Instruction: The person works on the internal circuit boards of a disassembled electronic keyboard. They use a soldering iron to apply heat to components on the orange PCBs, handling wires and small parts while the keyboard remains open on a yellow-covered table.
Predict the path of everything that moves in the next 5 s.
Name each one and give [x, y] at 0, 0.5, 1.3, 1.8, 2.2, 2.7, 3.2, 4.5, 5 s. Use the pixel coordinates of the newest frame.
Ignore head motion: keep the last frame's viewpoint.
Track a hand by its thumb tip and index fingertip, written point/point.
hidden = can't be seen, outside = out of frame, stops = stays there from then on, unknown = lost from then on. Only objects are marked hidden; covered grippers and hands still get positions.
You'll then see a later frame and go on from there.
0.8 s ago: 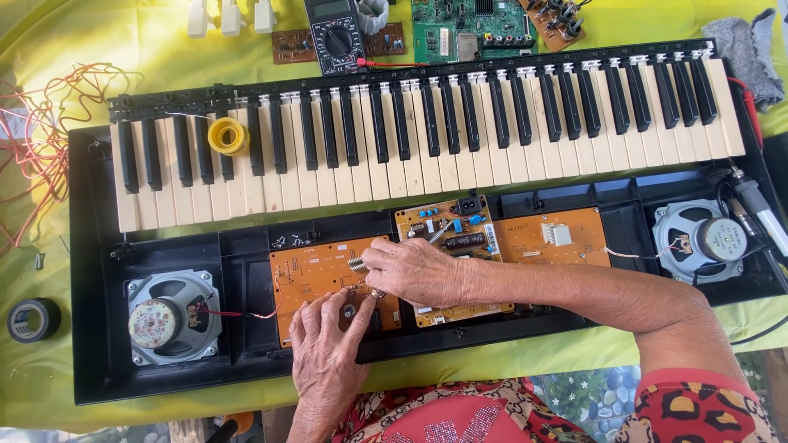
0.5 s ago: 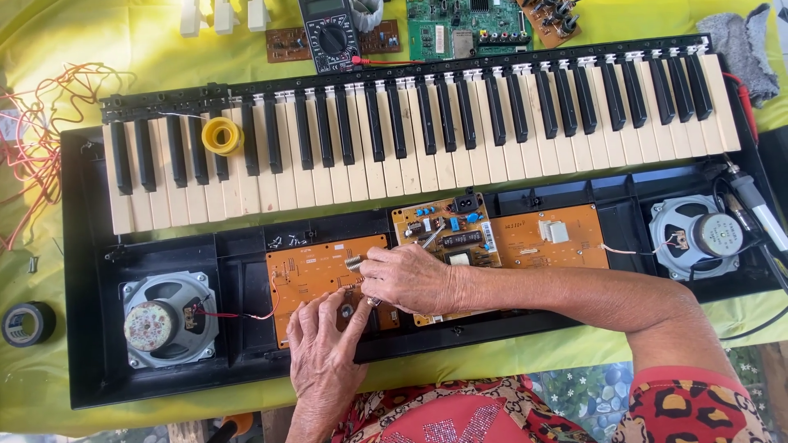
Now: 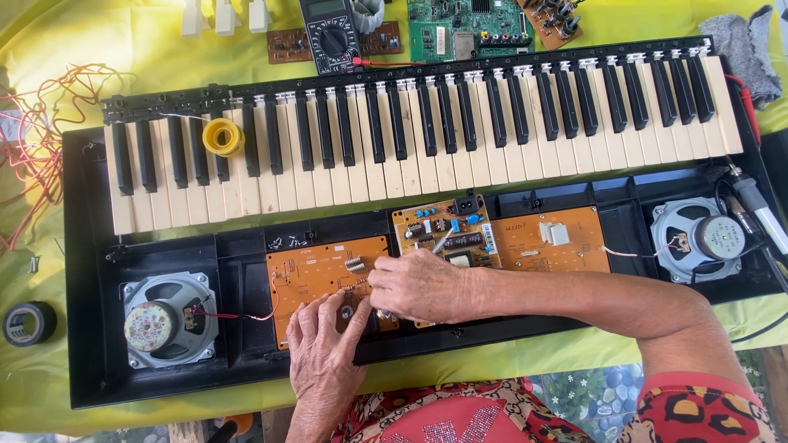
brass-capped screwdriver: [411, 278] [401, 297] [409, 297] [408, 282] [401, 295] [414, 312] [400, 293] [403, 298] [445, 323]
left hand: [347, 357]/[367, 298] [359, 335]/[362, 299] [354, 342]/[362, 300] [357, 354]/[362, 300] [372, 346]/[350, 307] [363, 315]/[372, 310] [357, 298]/[354, 297] [365, 318]/[366, 319] [389, 331]/[393, 329]
right hand: [374, 296]/[389, 296] [383, 334]/[389, 327] [386, 314]/[391, 318] [377, 307]/[380, 304] [363, 317]/[364, 320] [366, 321]/[363, 312] [344, 309]/[342, 302] [361, 309]/[372, 302] [417, 346]/[409, 316]

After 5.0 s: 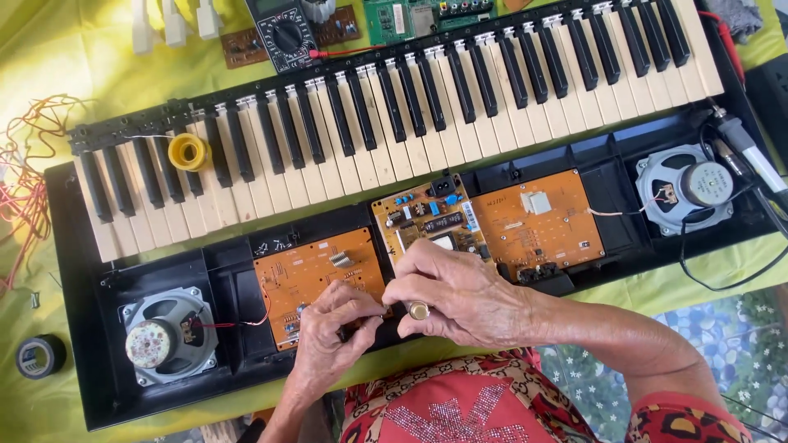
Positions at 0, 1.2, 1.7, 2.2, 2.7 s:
brass-capped screwdriver: [425, 302] [415, 300] [404, 293] [393, 318] [389, 313]
left hand: [380, 315]/[384, 312] [369, 324]/[375, 324] [374, 328]/[374, 327] [354, 332]/[356, 332] [359, 329]/[358, 334]
right hand: [398, 328]/[390, 299] [381, 315]/[374, 315] [378, 314]/[369, 323] [365, 329]/[357, 324] [373, 325]/[372, 327]

